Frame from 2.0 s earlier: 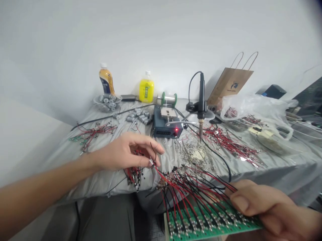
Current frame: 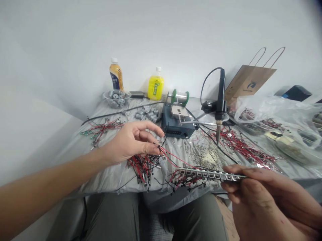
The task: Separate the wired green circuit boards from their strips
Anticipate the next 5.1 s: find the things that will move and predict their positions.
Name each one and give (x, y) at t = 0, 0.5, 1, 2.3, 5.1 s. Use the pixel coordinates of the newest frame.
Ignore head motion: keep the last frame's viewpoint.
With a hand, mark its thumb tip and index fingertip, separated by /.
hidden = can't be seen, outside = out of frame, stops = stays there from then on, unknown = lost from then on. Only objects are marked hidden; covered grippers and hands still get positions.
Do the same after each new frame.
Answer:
green circuit board strip with red and black wires: (211, 175) (227, 173) (232, 174) (223, 172) (193, 224)
left hand: (162, 153)/(161, 137) (164, 156)/(162, 145) (163, 154)/(162, 143) (161, 162)/(165, 162) (159, 156)/(163, 153)

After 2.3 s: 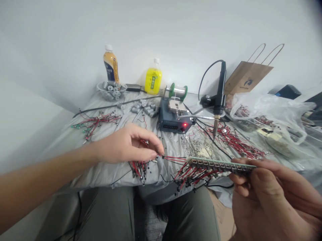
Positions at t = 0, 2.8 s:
green circuit board strip with red and black wires: (220, 165) (190, 218)
left hand: (157, 156)/(161, 157) (156, 150)/(160, 147)

